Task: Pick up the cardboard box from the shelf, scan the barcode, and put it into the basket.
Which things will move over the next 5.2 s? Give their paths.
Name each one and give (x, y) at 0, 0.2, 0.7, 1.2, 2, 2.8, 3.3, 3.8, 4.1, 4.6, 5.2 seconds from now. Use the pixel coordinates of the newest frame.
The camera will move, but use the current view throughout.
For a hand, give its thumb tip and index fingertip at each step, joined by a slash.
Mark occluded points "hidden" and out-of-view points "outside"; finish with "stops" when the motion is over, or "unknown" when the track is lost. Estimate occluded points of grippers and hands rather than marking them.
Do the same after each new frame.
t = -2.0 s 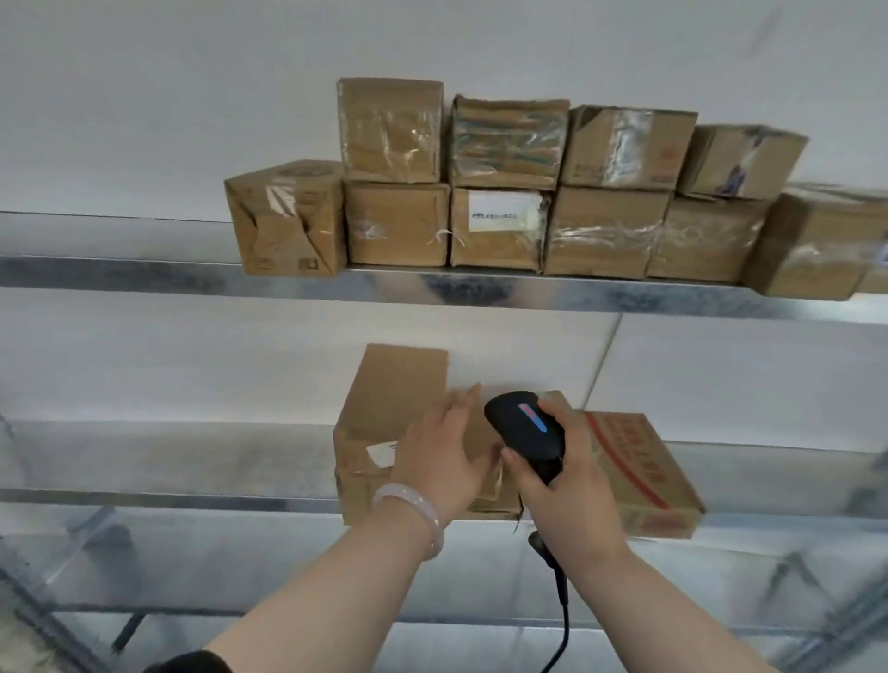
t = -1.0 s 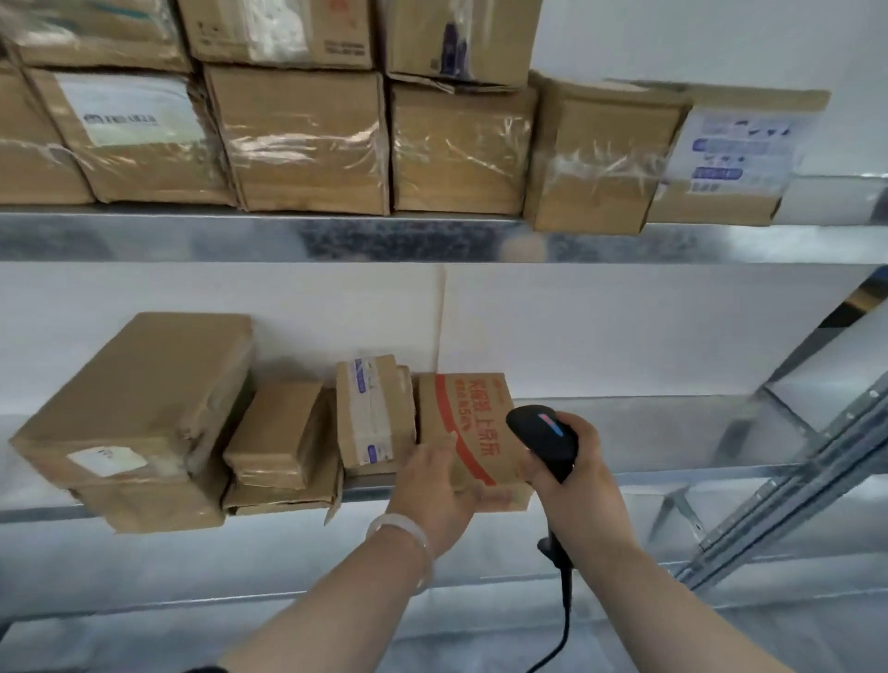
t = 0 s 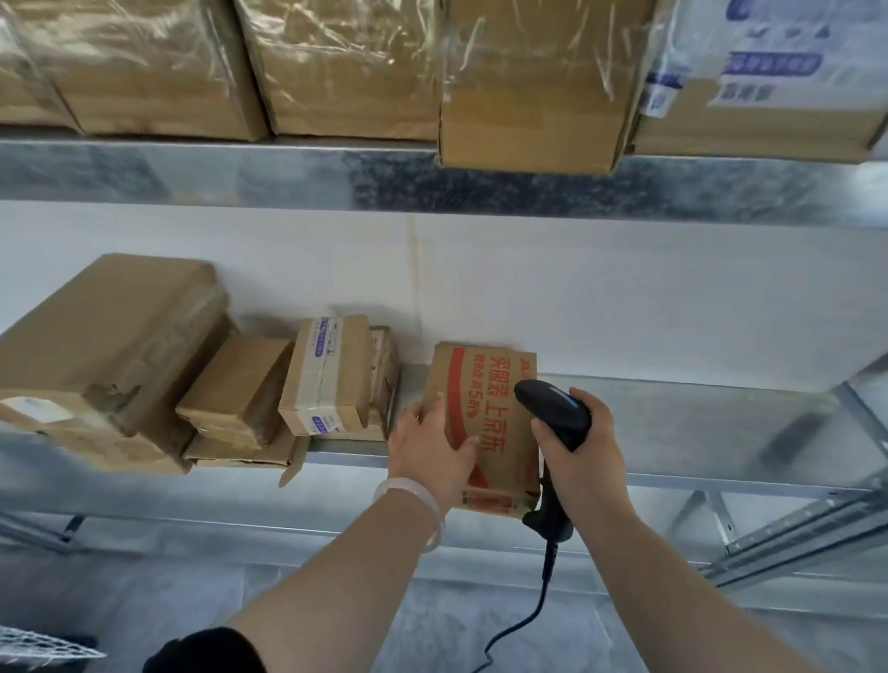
black barcode scanner: (555, 420) (565, 426) (510, 542) outside outside outside outside outside outside outside outside
cardboard box with red print: (481, 425) (481, 421) (448, 453) (436, 531) (502, 539) (438, 511) (216, 588) outside outside outside outside
left hand: (477, 431)/(438, 388) (504, 435)/(444, 382) (462, 557)/(412, 421) (411, 641)/(383, 495) (424, 604)/(389, 504) (355, 577)/(319, 476) (100, 663)/(71, 553) outside outside outside outside
right hand: (539, 418)/(568, 389) (543, 430)/(579, 396) (478, 549)/(536, 505) outside/(527, 672) outside/(720, 641) outside/(586, 663) outside outside outside unknown

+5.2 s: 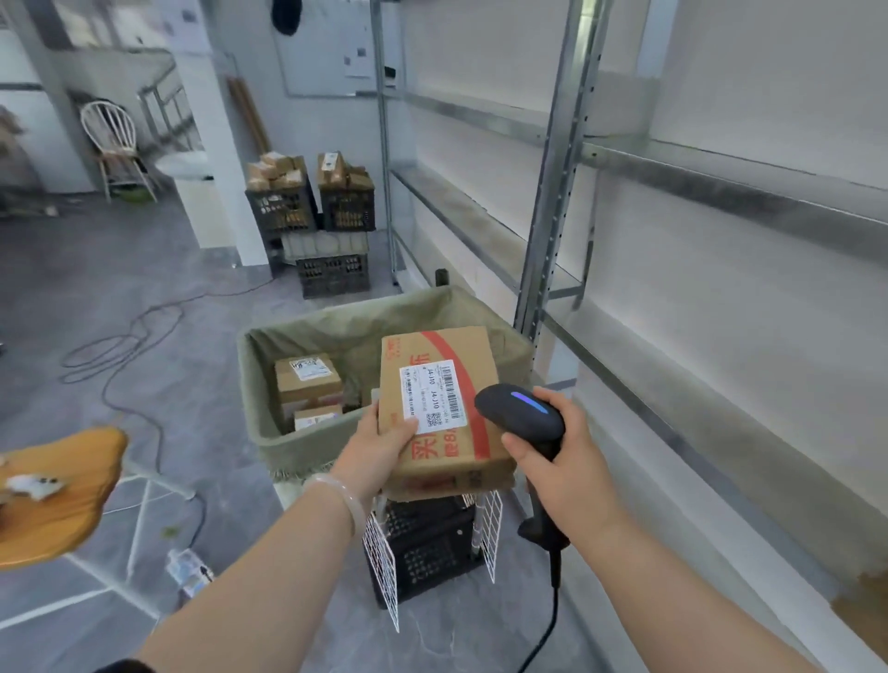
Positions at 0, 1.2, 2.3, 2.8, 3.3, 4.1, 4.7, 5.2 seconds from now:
black barcode scanner: (523, 422) (439, 299) hidden hidden hidden hidden hidden hidden
cardboard box with red print: (441, 411) (383, 353) hidden hidden hidden hidden hidden hidden
left hand: (417, 418)/(394, 401) (389, 319)/(374, 302) outside unknown
right hand: (505, 438)/(531, 391) (426, 310)/(444, 285) unknown

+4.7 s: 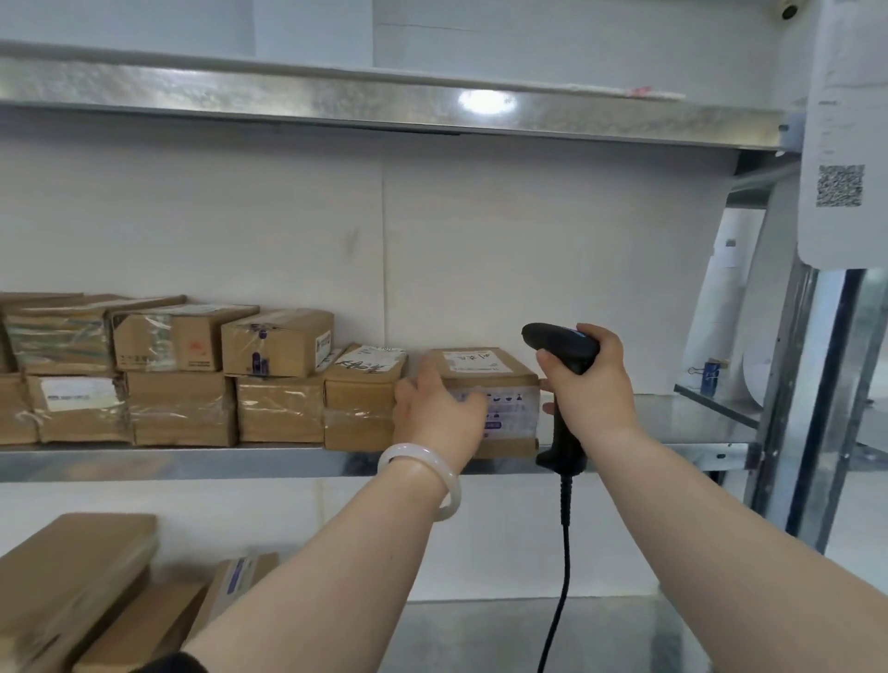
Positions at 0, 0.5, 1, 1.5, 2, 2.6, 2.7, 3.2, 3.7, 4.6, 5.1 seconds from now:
black barcode scanner: (563, 355) (586, 372) (677, 434) (599, 604) outside outside outside outside outside outside outside
cardboard box with white and purple sticker: (483, 400) (521, 395) (585, 418) (495, 598) outside outside outside outside outside hidden hidden
left hand: (473, 384)/(435, 352) (501, 384)/(495, 375) (562, 457)/(533, 400) (505, 670)/(396, 567) outside outside outside outside outside unknown
right hand: (544, 351)/(574, 328) (566, 369)/(591, 341) (648, 447)/(686, 396) (569, 644)/(610, 570) outside outside outside outside outside outside outside

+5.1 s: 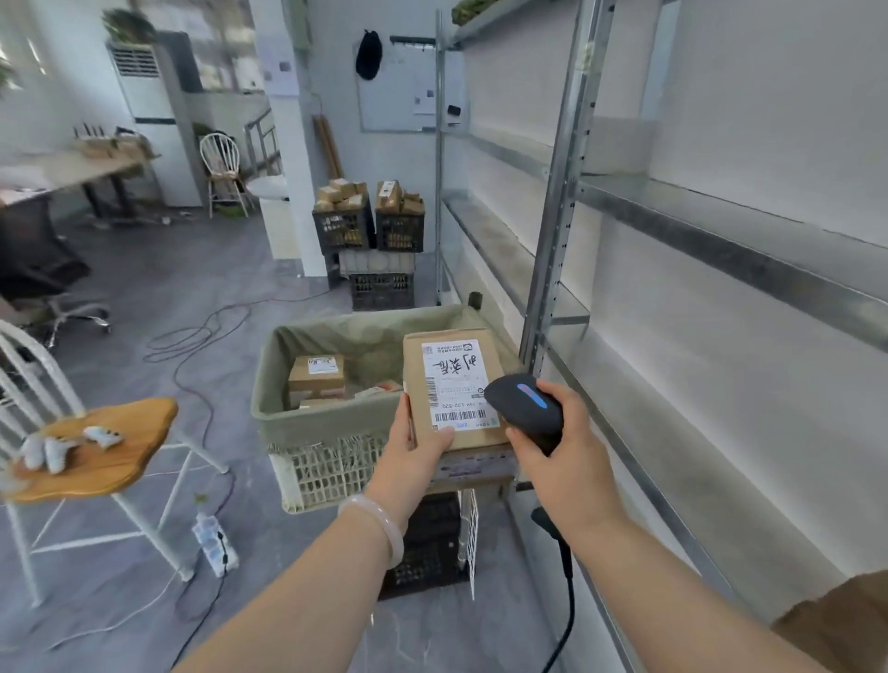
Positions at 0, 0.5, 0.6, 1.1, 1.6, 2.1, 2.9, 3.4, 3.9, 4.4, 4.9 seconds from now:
black barcode scanner: (526, 411) (428, 341) (408, 327) (423, 302) (592, 389) outside hidden hidden hidden hidden hidden
cardboard box with white and purple sticker: (457, 405) (399, 369) (388, 360) (376, 358) (386, 366) stops
left hand: (453, 427)/(424, 383) (384, 354)/(363, 336) (368, 335)/(354, 324) (378, 324)/(378, 314) (558, 395)/(574, 362) outside outside outside unknown
right hand: (510, 430)/(532, 385) (418, 356)/(432, 324) (399, 341)/(412, 311) (411, 313)/(430, 289) (573, 403)/(604, 375) outside unknown

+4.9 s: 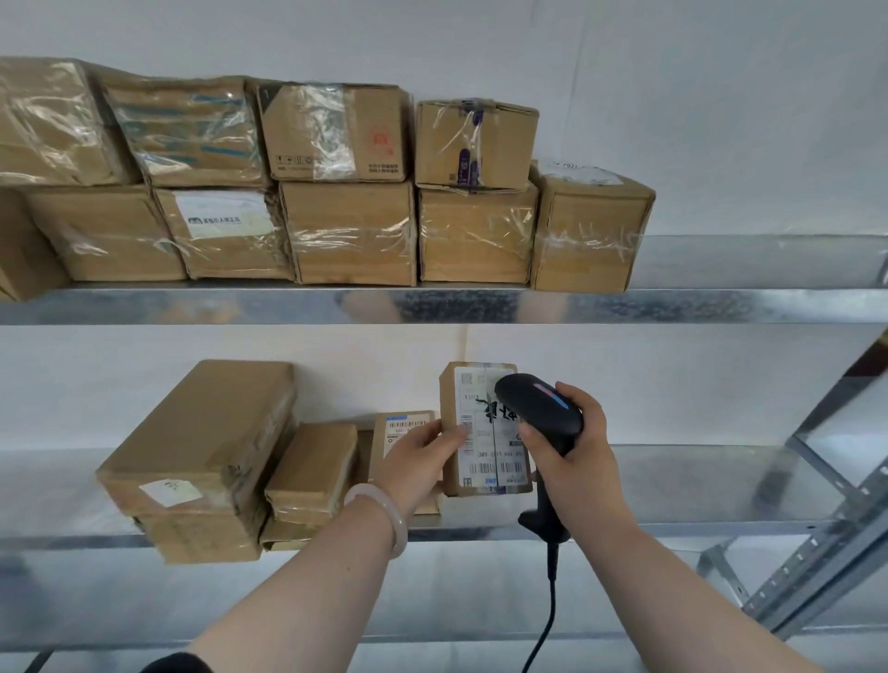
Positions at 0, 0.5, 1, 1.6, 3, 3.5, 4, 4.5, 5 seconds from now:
black barcode scanner: (541, 415) (533, 410) (513, 416) (496, 451) (607, 488) (518, 460) (100, 531) outside outside
small cardboard box with blue-printed tape: (484, 427) (479, 426) (432, 406) (402, 407) (428, 436) (397, 447) outside hidden hidden
left hand: (464, 425)/(471, 422) (469, 465)/(432, 393) (422, 446)/(397, 382) (401, 445)/(365, 384) (415, 470)/(383, 410) (380, 479)/(346, 421) (7, 634)/outside outside unknown
right hand: (524, 426)/(553, 388) (518, 422)/(544, 385) (499, 443)/(519, 393) (482, 473)/(498, 430) (587, 518)/(604, 454) (502, 493)/(516, 430) (88, 578)/(92, 492) outside outside

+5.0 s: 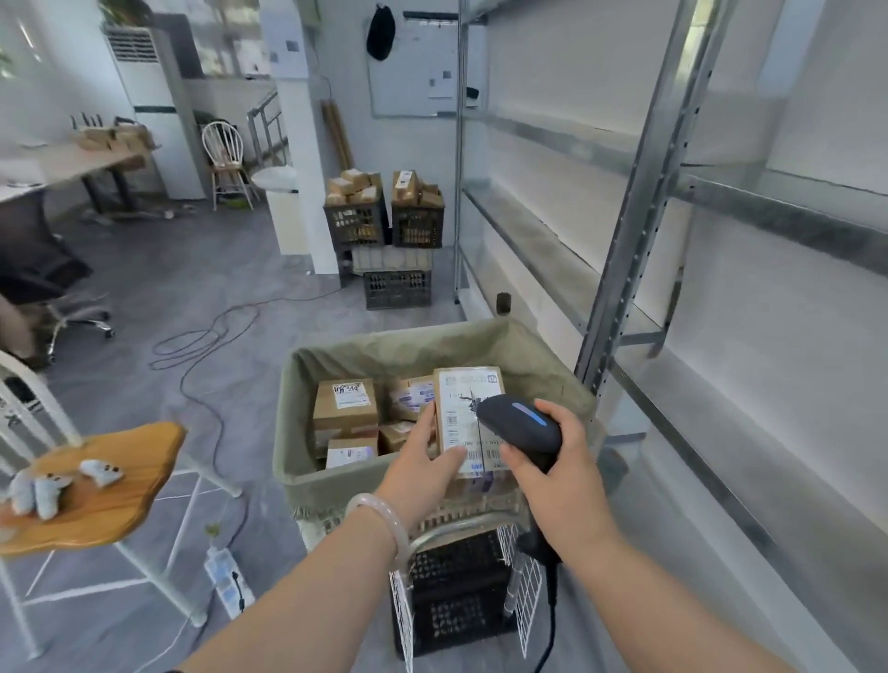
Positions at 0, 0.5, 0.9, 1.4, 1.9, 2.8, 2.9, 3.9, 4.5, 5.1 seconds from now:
black barcode scanner: (522, 432) (448, 355) (474, 346) (794, 485) hidden hidden hidden hidden hidden hidden
small cardboard box with blue-printed tape: (470, 423) (416, 356) (362, 357) (381, 384) hidden hidden hidden hidden hidden hidden
left hand: (463, 445)/(445, 392) (406, 378)/(380, 355) (435, 366)/(426, 337) (713, 462)/(730, 391) unknown
right hand: (505, 444)/(533, 402) (440, 372)/(454, 337) (461, 363)/(480, 330) (744, 491)/(819, 458) unknown

